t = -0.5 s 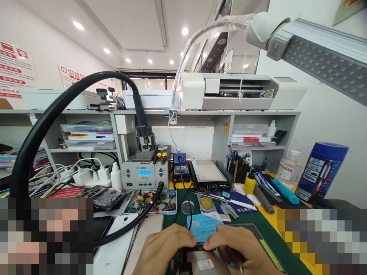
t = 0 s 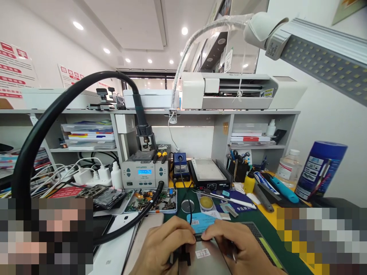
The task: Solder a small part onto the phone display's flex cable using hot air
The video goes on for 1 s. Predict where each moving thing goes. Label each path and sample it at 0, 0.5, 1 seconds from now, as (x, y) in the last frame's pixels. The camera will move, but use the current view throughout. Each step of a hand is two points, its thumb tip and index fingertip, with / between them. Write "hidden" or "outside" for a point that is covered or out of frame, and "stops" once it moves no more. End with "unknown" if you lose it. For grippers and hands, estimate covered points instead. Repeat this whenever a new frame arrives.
right hand: (211, 239)/(204, 243) (211, 239)/(208, 245) (214, 244)/(208, 251)

